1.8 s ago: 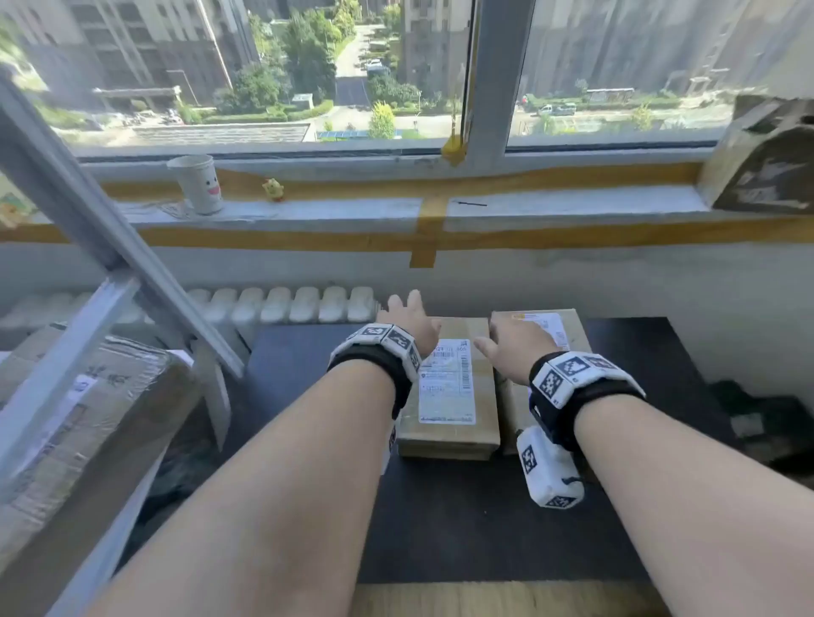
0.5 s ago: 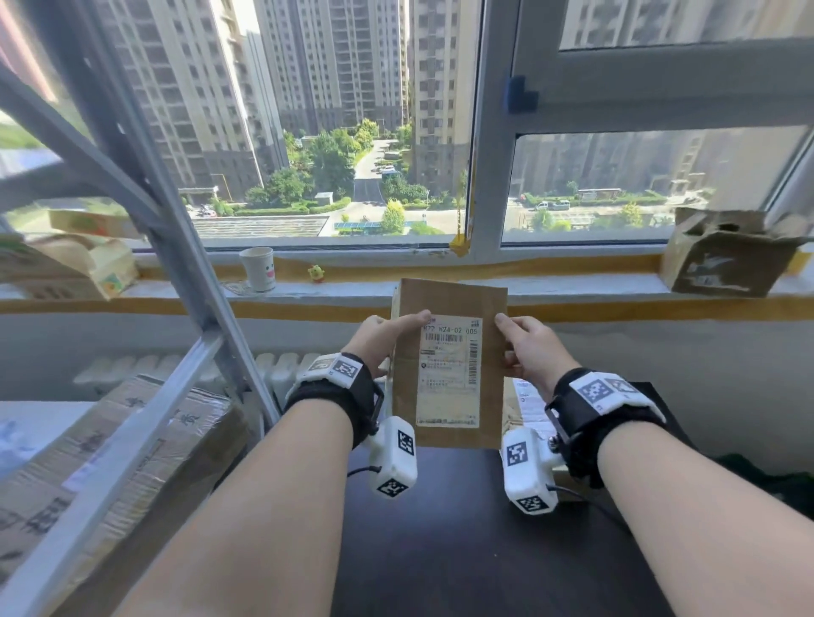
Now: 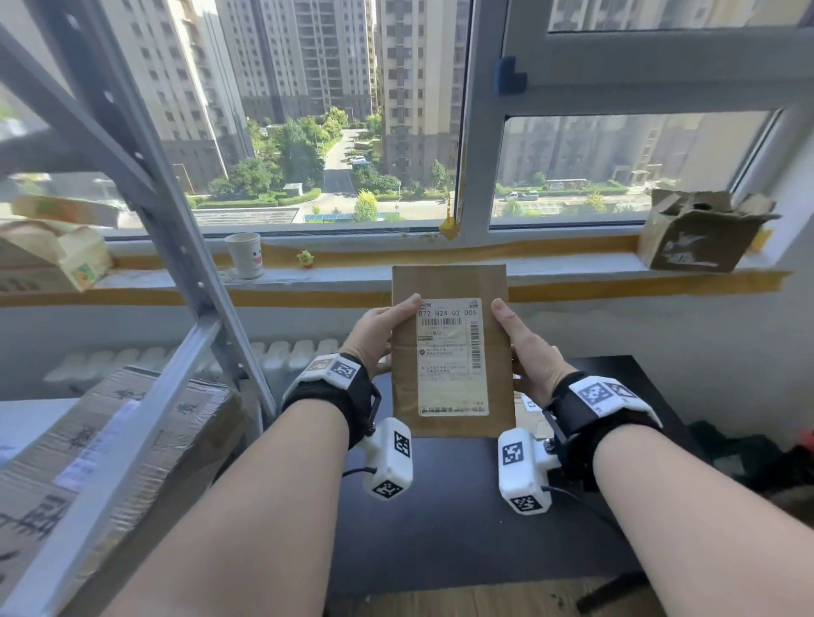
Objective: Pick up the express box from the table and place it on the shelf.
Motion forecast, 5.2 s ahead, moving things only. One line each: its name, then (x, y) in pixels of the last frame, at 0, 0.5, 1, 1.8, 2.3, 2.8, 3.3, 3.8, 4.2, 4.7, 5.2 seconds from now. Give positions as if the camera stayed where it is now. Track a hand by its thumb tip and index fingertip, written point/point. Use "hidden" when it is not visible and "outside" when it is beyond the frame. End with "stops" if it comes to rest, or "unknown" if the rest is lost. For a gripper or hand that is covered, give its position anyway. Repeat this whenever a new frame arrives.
cardboard express box with white barcode label: (452, 351) (463, 425) outside hidden hidden hidden hidden hidden hidden hidden hidden
left hand: (420, 301)/(423, 322) (424, 346)/(430, 376) outside unknown
right hand: (490, 304)/(477, 331) (510, 358)/(489, 386) outside unknown

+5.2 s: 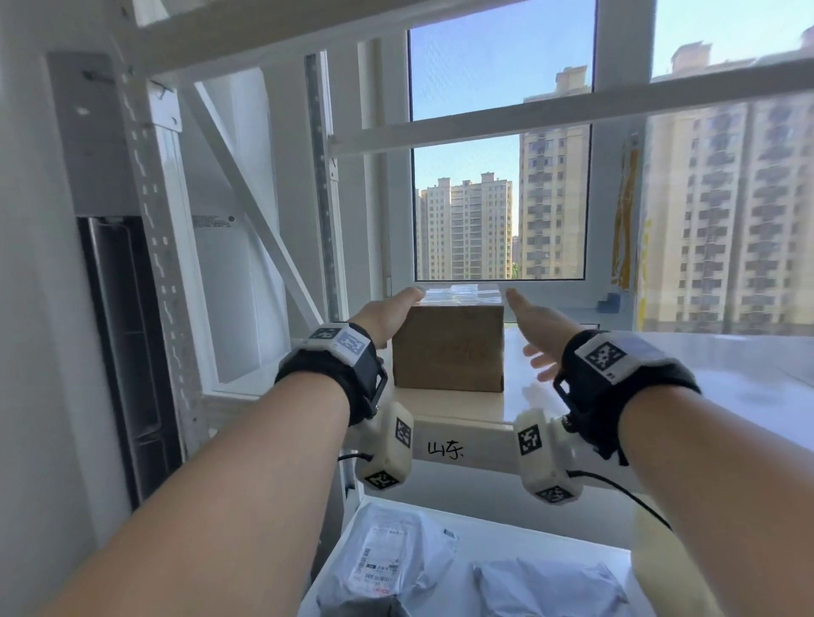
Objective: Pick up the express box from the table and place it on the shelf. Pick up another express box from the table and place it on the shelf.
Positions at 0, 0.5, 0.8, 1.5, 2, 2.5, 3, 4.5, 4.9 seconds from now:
left hand: (426, 287)/(409, 316) (581, 332)/(587, 295) outside unknown
right hand: (507, 286)/(521, 323) (669, 372)/(693, 384) outside unknown

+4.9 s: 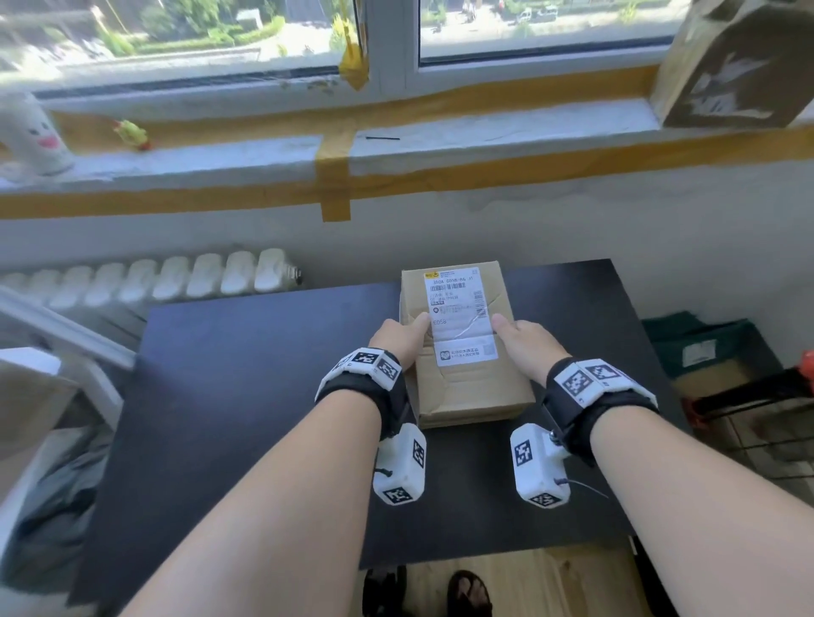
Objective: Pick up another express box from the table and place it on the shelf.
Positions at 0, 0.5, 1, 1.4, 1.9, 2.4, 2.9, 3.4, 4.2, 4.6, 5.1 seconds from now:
cardboard express box with yellow-marked label: (464, 342) (477, 297) (480, 285) (443, 289) (389, 335) (369, 564) outside hidden hidden hidden hidden
left hand: (435, 310)/(418, 335) (445, 209)/(396, 255) (446, 187)/(384, 227) (405, 193)/(364, 231) (329, 236)/(370, 264) (280, 455)/(333, 432) outside unknown
right hand: (493, 312)/(496, 342) (535, 219)/(534, 261) (549, 192)/(530, 250) (523, 182)/(498, 259) (457, 244)/(478, 303) (429, 559)/(427, 457) outside unknown

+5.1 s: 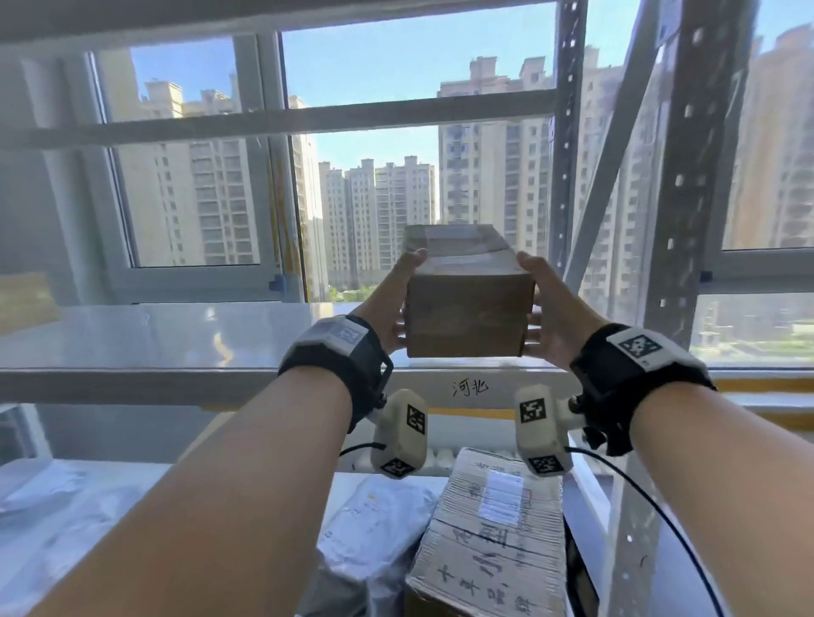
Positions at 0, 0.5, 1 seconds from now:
cardboard express box with yellow-marked label: (467, 293) (459, 308) (457, 310)
left hand: (430, 256)/(437, 290) (424, 264)/(428, 296) (424, 274)/(434, 298)
right hand: (511, 259)/(494, 297) (494, 266)/(485, 294) (492, 272)/(488, 303)

